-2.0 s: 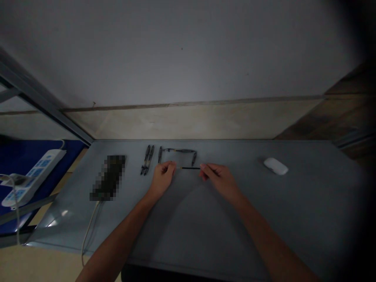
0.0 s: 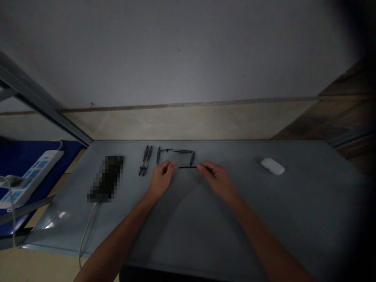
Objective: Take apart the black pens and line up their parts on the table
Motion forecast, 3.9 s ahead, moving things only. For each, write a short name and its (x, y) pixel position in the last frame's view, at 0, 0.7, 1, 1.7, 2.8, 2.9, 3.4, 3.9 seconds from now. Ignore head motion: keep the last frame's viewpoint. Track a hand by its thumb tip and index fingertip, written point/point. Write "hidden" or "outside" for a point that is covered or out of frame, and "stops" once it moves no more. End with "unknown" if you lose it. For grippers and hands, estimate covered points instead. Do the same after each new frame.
black click pen barrel: (168, 168) (176, 171) (178, 173) (177, 173) (176, 168) stops
thin black ink refill: (188, 167) (194, 166) (197, 164) (196, 166) (184, 168) stops
black pen grip section: (192, 158) (192, 158) (192, 158) (192, 158) (200, 160) (201, 160) (205, 160) (201, 161)
left hand: (174, 162)/(169, 174) (181, 169)/(179, 177) (184, 173)/(187, 175) (183, 173)/(183, 177) (180, 169)/(182, 172) stops
right hand: (199, 167)/(197, 171) (203, 163)/(201, 164) (207, 160)/(203, 162) (205, 163)/(202, 163) (209, 168)/(198, 157) (208, 167)/(198, 158) (203, 163)/(201, 160) (210, 159)/(208, 157)

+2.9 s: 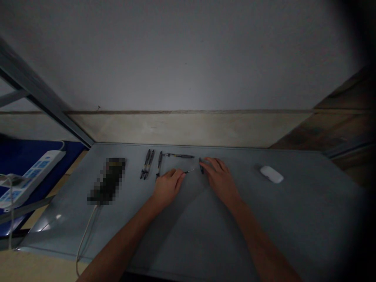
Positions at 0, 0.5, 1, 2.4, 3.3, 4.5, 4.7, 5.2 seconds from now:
black click pen barrel: (177, 172) (178, 173) (179, 174) (187, 183) (191, 181) (212, 180) (216, 176) (222, 178)
black pen grip section: (201, 165) (206, 165) (203, 167) (193, 182) (196, 180) (195, 185) (204, 191) (208, 191)
left hand: (181, 174)/(183, 177) (181, 175)/(182, 178) (182, 175)/(183, 178) (190, 185)/(189, 182) (191, 181)/(190, 186) (190, 177)/(197, 204) (158, 181)/(161, 182) (134, 175)/(127, 166)
right hand: (208, 173)/(199, 164) (204, 169)/(202, 166) (211, 165)/(209, 163) (194, 178)/(200, 189) (198, 176)/(198, 189) (223, 165)/(216, 182) (239, 163)/(224, 177) (231, 164)/(228, 179)

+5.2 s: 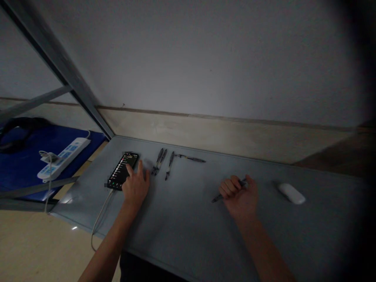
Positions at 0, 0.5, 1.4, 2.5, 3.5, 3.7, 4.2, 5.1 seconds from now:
left hand: (147, 170)/(141, 160) (149, 163)/(144, 153) stops

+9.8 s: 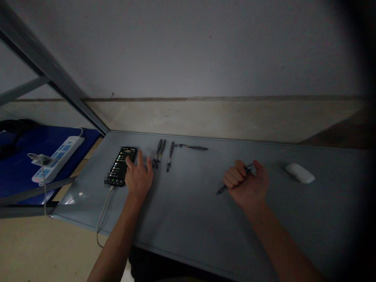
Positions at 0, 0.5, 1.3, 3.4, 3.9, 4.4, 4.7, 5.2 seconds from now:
black click pen barrel: (239, 176) (237, 176) (236, 175) hidden (241, 169) (248, 171) (253, 173) (252, 175)
black pen grip section: (221, 190) (220, 191) (219, 190) hidden hidden hidden (229, 182) (226, 185)

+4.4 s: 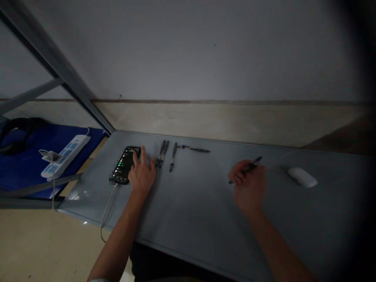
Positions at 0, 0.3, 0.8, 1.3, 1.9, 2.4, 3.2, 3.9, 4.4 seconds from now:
black pen grip section: hidden (231, 183) (228, 185) (227, 187) stops
left hand: (152, 159)/(142, 146) (152, 159)/(143, 147) (152, 159)/(143, 147) (152, 159)/(143, 148) (150, 159)/(139, 150) (153, 161)/(143, 151) (158, 161)/(154, 152) (159, 162)/(154, 151) (157, 161)/(150, 150)

